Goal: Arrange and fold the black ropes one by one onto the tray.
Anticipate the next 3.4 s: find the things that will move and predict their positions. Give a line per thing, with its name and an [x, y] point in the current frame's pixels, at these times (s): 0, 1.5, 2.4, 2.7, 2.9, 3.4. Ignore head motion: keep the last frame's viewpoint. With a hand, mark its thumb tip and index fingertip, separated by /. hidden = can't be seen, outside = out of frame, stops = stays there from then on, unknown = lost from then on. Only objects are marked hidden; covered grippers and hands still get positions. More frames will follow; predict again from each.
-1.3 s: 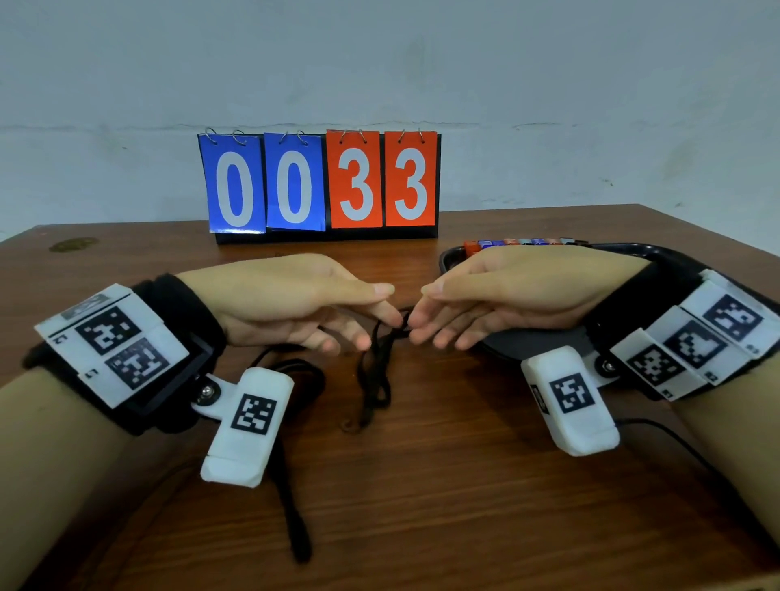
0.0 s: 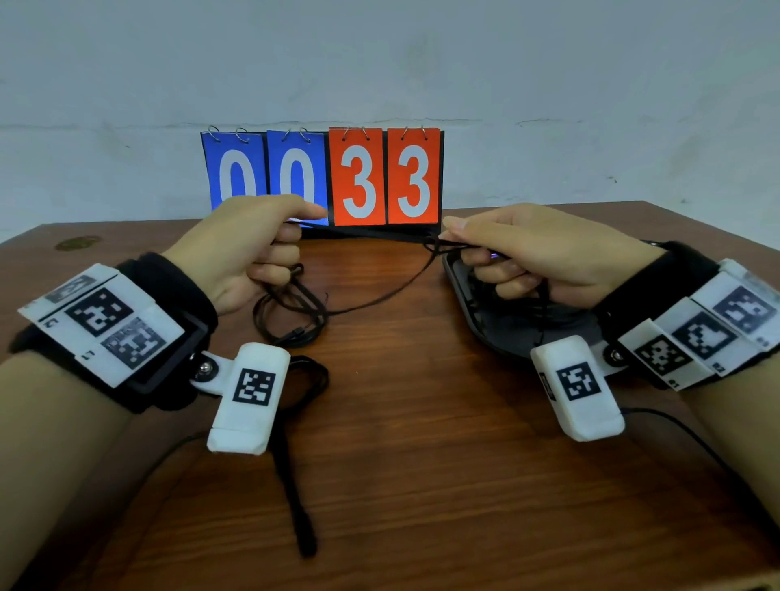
black rope: [408, 244] [390, 231] [404, 300] [403, 294] [403, 285] [409, 222]
left hand: [319, 214]/[325, 216] [360, 214]/[396, 198] unknown
right hand: [445, 222]/[455, 250] [442, 251]/[418, 255] [443, 283]/[435, 305] [439, 274]/[420, 281] [437, 272]/[414, 282] [478, 204]/[494, 232]

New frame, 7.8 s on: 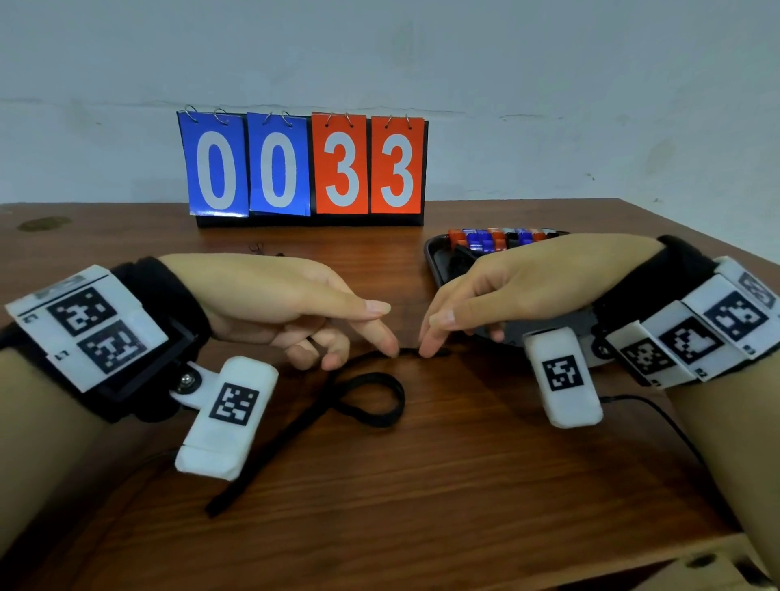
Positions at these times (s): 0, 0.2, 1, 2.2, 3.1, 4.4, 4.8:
black rope: [341, 396] [344, 389] [364, 348] [404, 241] [376, 218] [379, 205] [379, 219]
right hand: [433, 321]/[423, 357] [427, 317]/[422, 350] [426, 236]/[405, 248] [438, 226]/[425, 245] [444, 216]/[423, 231] [451, 206]/[447, 223] [457, 205]/[448, 214]

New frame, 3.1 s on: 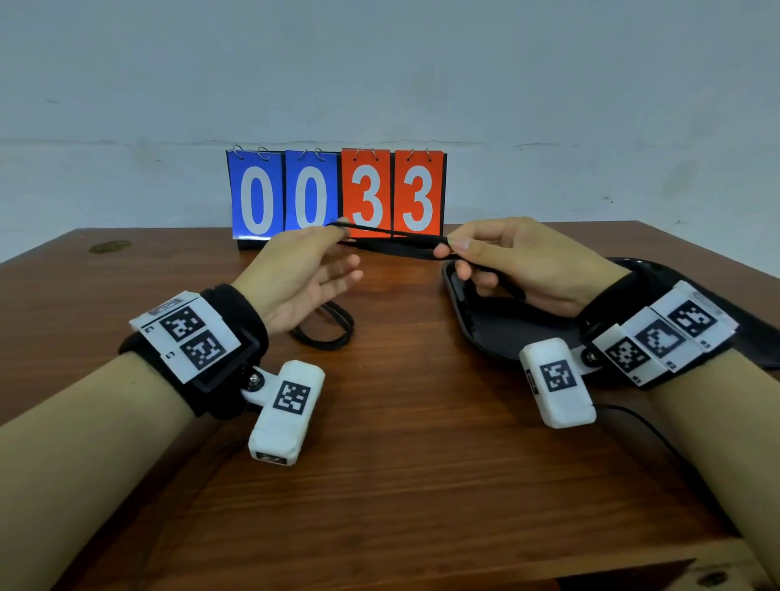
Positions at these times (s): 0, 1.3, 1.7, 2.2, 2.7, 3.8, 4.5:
black rope: [396, 245] [399, 234] [399, 245] [401, 249] [407, 245] [541, 243] hidden
left hand: [347, 229]/[352, 231] [342, 224]/[326, 244] [346, 238]/[337, 242] [348, 233]/[335, 238] [350, 226]/[340, 245] [378, 287]/[372, 284] [379, 276]/[384, 279]
right hand: [457, 242]/[438, 255] [464, 233]/[460, 248] [469, 232]/[461, 240] [467, 229]/[463, 240] [477, 231]/[479, 252] [574, 209]/[562, 193] [588, 210]/[578, 191]

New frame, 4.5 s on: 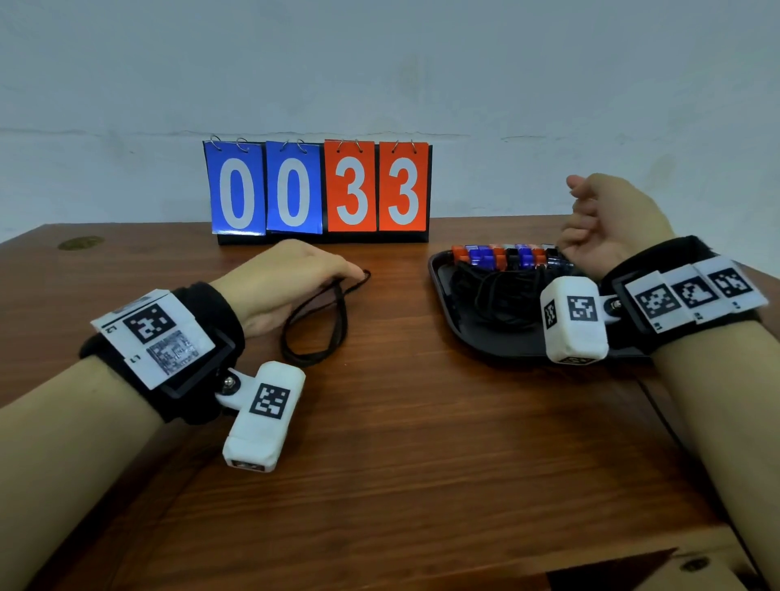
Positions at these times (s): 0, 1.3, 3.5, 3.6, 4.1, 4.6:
black rope: [319, 322] [319, 326] [333, 294] [328, 279] [322, 186] [372, 229]
left hand: [364, 270]/[369, 273] [368, 289]/[375, 304] [402, 254]/[375, 287] [375, 230]/[347, 265] [306, 163]/[280, 205] [341, 172]/[313, 220]
right hand: [573, 202]/[564, 183] [483, 220]/[468, 215] [466, 197]/[452, 193] [486, 188]/[477, 182] [453, 221]/[428, 219] [408, 341]/[366, 329]

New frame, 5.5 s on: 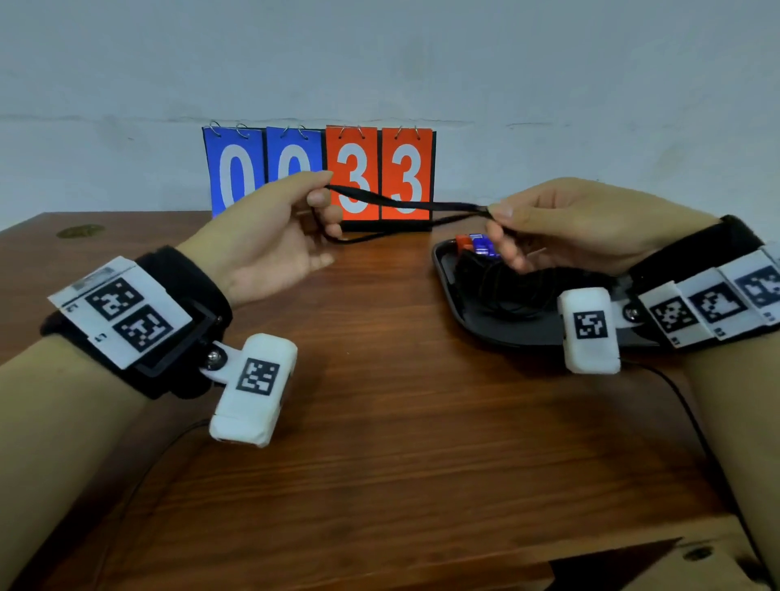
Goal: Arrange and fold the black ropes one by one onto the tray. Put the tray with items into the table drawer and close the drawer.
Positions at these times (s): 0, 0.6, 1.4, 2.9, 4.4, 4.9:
black rope: [396, 212] [488, 188] [557, 266] hidden hidden hidden
left hand: [333, 174]/[309, 204] [412, 201]/[412, 210] [552, 251]/[538, 279] [256, 569]/outside outside outside
right hand: [493, 211]/[493, 241] [579, 136]/[566, 145] [647, 212]/[619, 229] [307, 511]/[314, 575] outside outside

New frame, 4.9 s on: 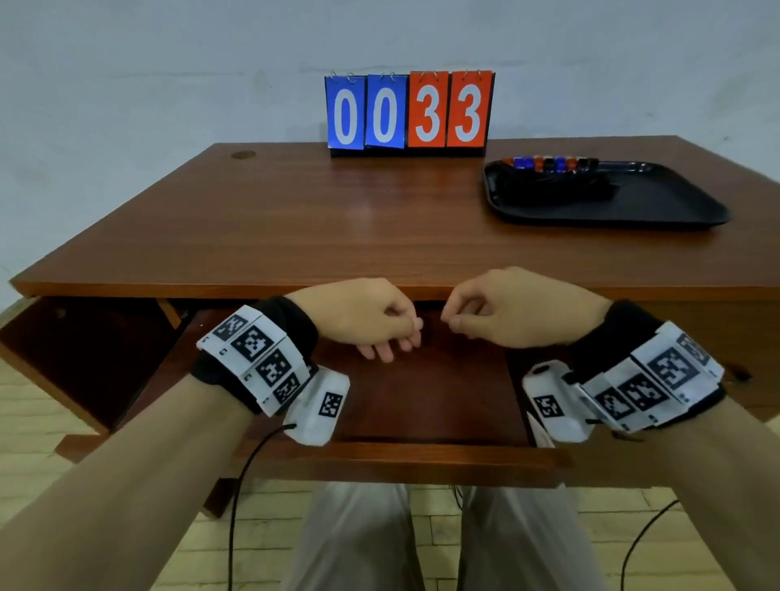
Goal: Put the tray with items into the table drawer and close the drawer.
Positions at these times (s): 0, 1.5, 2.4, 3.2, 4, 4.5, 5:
black plastic tray: [600, 194] [582, 207] [551, 229] [511, 251] [500, 263] [485, 278] [428, 312]
left hand: [421, 315]/[420, 340] [428, 243]/[435, 261] [447, 280]/[440, 261] [386, 222]/[375, 231] [389, 206]/[391, 202] [379, 213]/[376, 209] [307, 240]/[302, 241]
right hand: [445, 318]/[439, 323] [464, 268]/[479, 229] [517, 292]/[500, 259] [539, 227]/[535, 224] unknown

